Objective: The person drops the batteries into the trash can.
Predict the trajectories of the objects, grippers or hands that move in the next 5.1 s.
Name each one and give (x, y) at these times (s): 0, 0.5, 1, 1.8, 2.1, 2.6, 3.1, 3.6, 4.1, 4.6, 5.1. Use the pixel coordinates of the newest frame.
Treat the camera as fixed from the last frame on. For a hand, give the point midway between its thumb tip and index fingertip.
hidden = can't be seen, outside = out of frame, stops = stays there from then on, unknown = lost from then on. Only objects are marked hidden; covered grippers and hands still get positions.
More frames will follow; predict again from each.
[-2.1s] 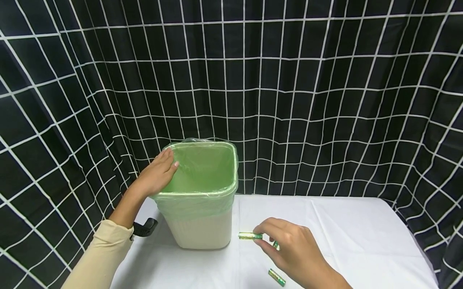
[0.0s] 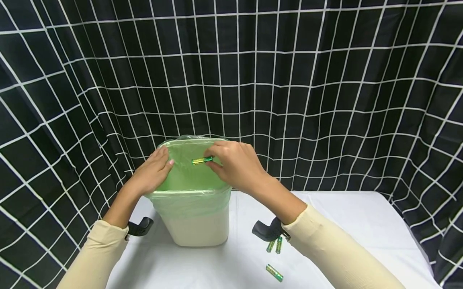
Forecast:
right hand: (218, 159) (220, 159) (229, 167) (250, 195) (257, 205) (264, 222) (267, 236) (271, 241) (276, 255) (279, 263) (280, 264)

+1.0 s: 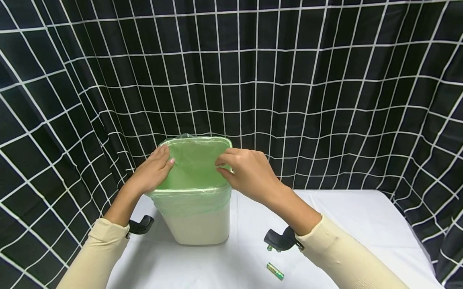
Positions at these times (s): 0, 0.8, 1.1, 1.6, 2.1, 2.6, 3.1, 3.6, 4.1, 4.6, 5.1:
green and gold battery: (276, 271) (276, 271) (276, 271) (276, 271) (276, 271) (276, 271) (276, 271) (273, 269) (273, 270) (273, 267) (269, 261)
right hand: (230, 166) (251, 194) (258, 204) (264, 220) (268, 235) (272, 239) (277, 254) (280, 262) (280, 263) (280, 260) (276, 254)

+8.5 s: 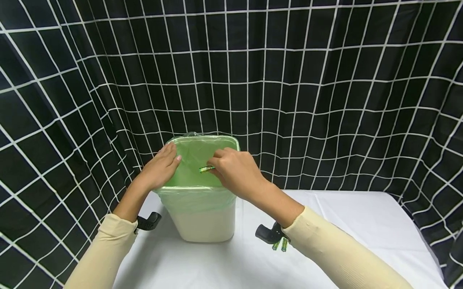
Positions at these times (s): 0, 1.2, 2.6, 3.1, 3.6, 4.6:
right hand: (221, 168) (225, 164) (269, 211) (283, 222) (287, 230) (288, 237)

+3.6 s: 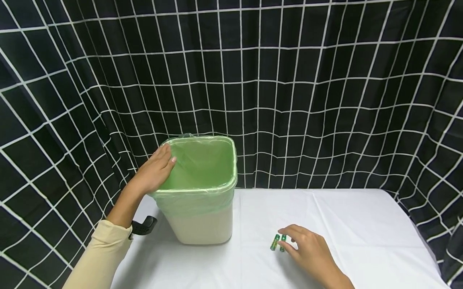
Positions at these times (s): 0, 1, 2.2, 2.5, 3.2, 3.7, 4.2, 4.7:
green and gold battery: (283, 242) (283, 244) (285, 248) (287, 250) (287, 246) (271, 236) (250, 222) (221, 198)
right hand: (284, 230) (286, 237) (286, 241) (288, 243) (288, 239) (273, 231) (255, 217) (228, 195)

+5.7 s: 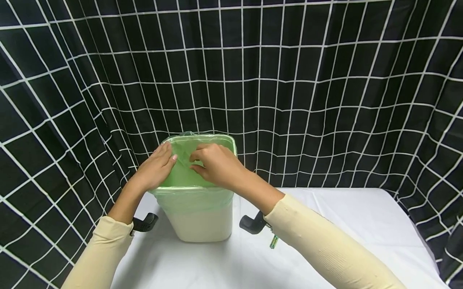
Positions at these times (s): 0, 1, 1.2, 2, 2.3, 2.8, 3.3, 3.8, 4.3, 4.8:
green and gold battery: (274, 242) (274, 242) (274, 242) (274, 242) (275, 241) (274, 242) (270, 229) (263, 216) (252, 200) (237, 186)
right hand: (205, 164) (255, 201) (259, 210) (279, 225) (280, 232) (280, 232) (277, 222) (272, 209) (263, 193) (249, 181)

